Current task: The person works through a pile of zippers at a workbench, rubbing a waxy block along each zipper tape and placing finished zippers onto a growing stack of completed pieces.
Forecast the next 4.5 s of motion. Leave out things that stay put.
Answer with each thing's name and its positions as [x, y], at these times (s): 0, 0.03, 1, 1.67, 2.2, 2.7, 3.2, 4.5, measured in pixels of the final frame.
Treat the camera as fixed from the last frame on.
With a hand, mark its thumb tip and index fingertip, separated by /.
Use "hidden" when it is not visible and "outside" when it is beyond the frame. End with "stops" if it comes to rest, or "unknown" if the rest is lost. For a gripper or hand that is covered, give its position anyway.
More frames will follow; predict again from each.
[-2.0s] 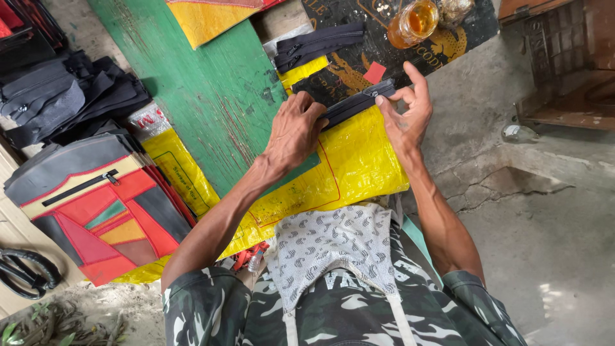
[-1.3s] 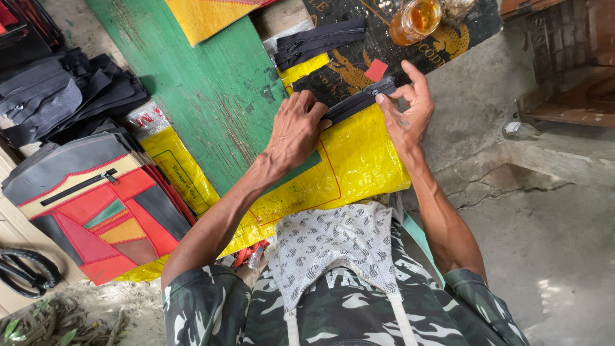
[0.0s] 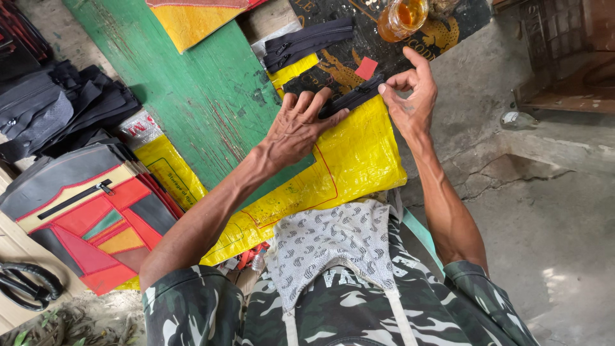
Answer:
right hand: [382, 86]/[405, 50] [382, 86]/[405, 50] [380, 88]/[407, 52] [354, 109]/[403, 66] [452, 27]/outside [435, 32]/[412, 15] [451, 51]/[425, 31] [545, 61]/[583, 4]

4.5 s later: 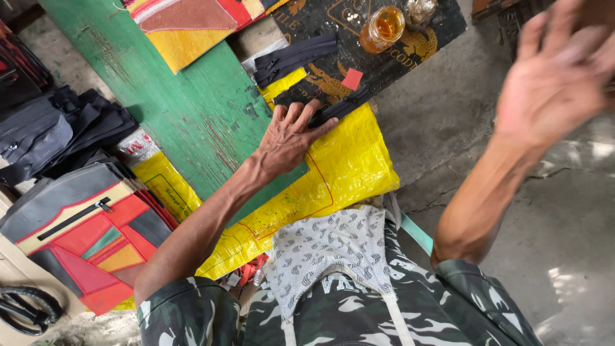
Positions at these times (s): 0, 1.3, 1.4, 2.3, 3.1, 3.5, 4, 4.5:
left hand: [304, 140]/[335, 120] [294, 122]/[307, 88] [280, 106]/[285, 78] [274, 102]/[272, 77] [278, 104]/[272, 78] stops
right hand: [510, 66]/[539, 15] [367, 156]/[354, 108] [362, 156]/[349, 112] [341, 170]/[311, 135] [360, 151]/[345, 113] [349, 147]/[321, 130] [427, 38]/[402, 30] [430, 34]/[403, 34]

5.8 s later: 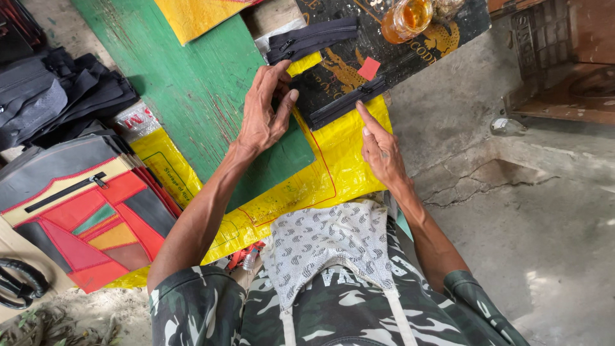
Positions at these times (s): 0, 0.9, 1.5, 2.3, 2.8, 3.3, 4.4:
right hand: [365, 128]/[360, 103] [337, 149]/[321, 122] [451, 43]/[433, 32] [422, 83]/[406, 76] [402, 106]/[385, 85] [401, 113]/[384, 86] [447, 46]/[429, 16]

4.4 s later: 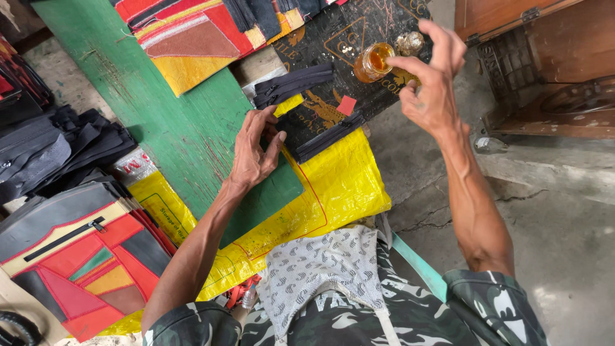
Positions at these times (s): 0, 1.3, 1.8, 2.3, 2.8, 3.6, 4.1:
right hand: [412, 88]/[393, 65] [375, 147]/[368, 126] [369, 145]/[365, 123] [347, 162]/[339, 140] [346, 162]/[339, 139] [335, 167]/[331, 154] [347, 129]/[348, 90]

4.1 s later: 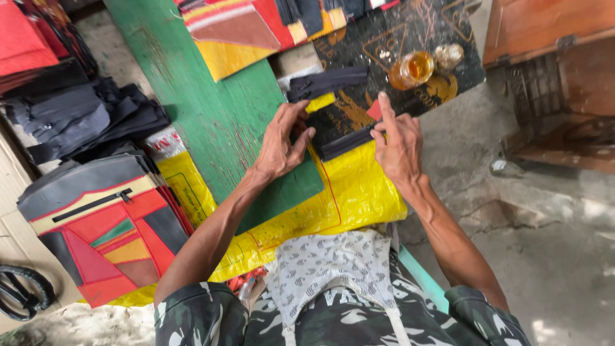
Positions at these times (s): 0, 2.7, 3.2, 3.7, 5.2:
dark navy zipper: [352, 141] outside outside hidden hidden
lumpy brownish waxy block: [447, 58] [447, 58] [447, 58] [447, 58] [344, 115]
left hand: [310, 131]/[307, 103] [310, 138]/[308, 117] [306, 129]/[305, 106] [314, 107]/[311, 82] [344, 131]/[346, 102]
right hand: [375, 133]/[383, 95] outside unknown

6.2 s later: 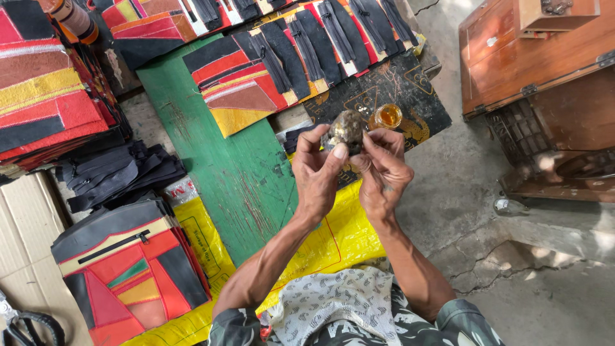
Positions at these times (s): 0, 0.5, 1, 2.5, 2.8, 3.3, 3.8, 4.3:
lumpy brownish waxy block: [345, 132] [355, 139] [344, 131] [350, 134] [350, 131] [345, 125] [339, 129] [340, 122]
left hand: [340, 148]/[329, 127] [335, 142]/[343, 128] [331, 139]/[334, 124] [358, 147]/[338, 132] [330, 129]/[349, 139] [317, 123]/[338, 150] [318, 120]/[351, 130] [315, 117]/[350, 128]
right hand: [350, 155]/[363, 134] [361, 166]/[371, 142] [365, 162]/[373, 131] [369, 147]/[366, 138] [357, 173]/[359, 134] [352, 160]/[354, 137] [353, 173]/[350, 145] [347, 157]/[350, 136]

